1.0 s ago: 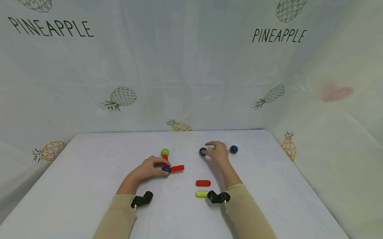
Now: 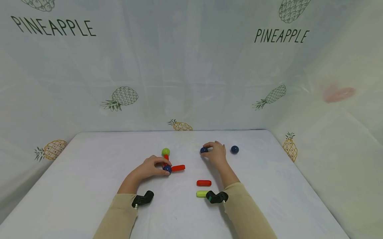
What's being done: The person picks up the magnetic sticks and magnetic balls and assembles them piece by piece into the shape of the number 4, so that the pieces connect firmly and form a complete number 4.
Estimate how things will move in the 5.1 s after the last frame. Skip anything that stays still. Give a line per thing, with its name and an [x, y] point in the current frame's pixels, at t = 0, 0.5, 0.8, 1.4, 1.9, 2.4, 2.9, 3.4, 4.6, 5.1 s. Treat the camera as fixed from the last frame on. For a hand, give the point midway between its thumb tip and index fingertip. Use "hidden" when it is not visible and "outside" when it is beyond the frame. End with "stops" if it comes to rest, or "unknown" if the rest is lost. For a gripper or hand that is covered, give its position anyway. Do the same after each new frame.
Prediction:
dark blue magnetic ball: [204, 151] [204, 149] [202, 150] [197, 156] [195, 158] [194, 160] [192, 164] stops
right hand: [203, 151] [203, 149] [201, 150] [195, 157] [192, 160] [192, 162] [190, 166] stops

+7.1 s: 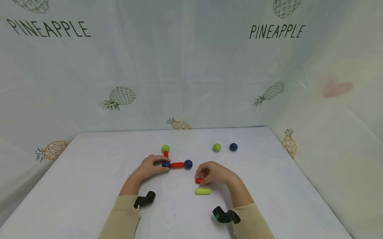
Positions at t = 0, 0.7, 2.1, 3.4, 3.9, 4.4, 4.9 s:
red magnetic stick: [201, 180] [201, 181] [197, 170] [189, 153] stops
right hand: [199, 184] [200, 185] [196, 173] [187, 152] stops

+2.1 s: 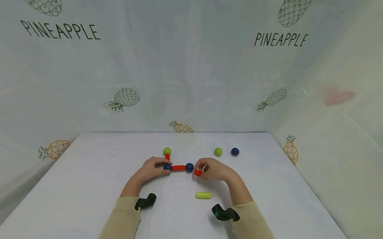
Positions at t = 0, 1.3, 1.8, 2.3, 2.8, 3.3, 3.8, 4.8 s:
red magnetic stick: [199, 173] [191, 155] [190, 155] [189, 157] stops
right hand: [198, 176] [190, 154] [188, 153] [189, 154] [189, 155] [190, 155] [196, 153] [212, 147]

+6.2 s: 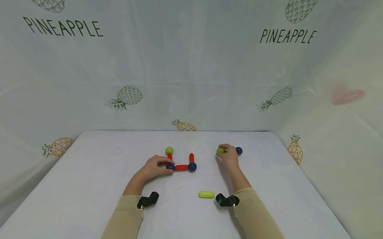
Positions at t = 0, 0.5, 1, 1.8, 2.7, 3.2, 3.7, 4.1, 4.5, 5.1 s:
lime green magnetic ball: [221, 151] [221, 151] [220, 150] [213, 149] [200, 148] [196, 148] stops
right hand: [220, 152] [220, 151] [220, 150] [212, 149] [200, 150] [196, 149] [193, 149] stops

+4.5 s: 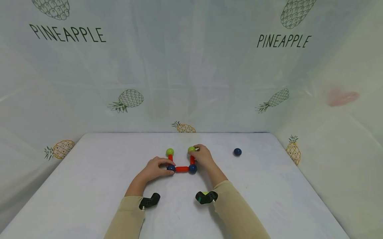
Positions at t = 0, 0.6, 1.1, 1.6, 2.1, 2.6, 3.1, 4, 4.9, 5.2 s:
right hand: [192, 151] [193, 151] [192, 151] [192, 151] [192, 152] [196, 153] [200, 156] [202, 176] [206, 192] [206, 196]

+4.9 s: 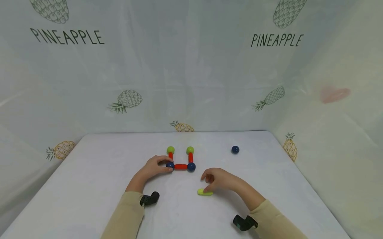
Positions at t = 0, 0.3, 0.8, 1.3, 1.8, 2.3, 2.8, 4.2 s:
yellow-green magnetic stick: [205, 192] [205, 192] [204, 191] [203, 190] [197, 184] [193, 180] [194, 178] [192, 177]
right hand: [204, 189] [204, 193] [203, 196] [201, 195] [195, 189] [192, 184] [191, 180] [190, 177]

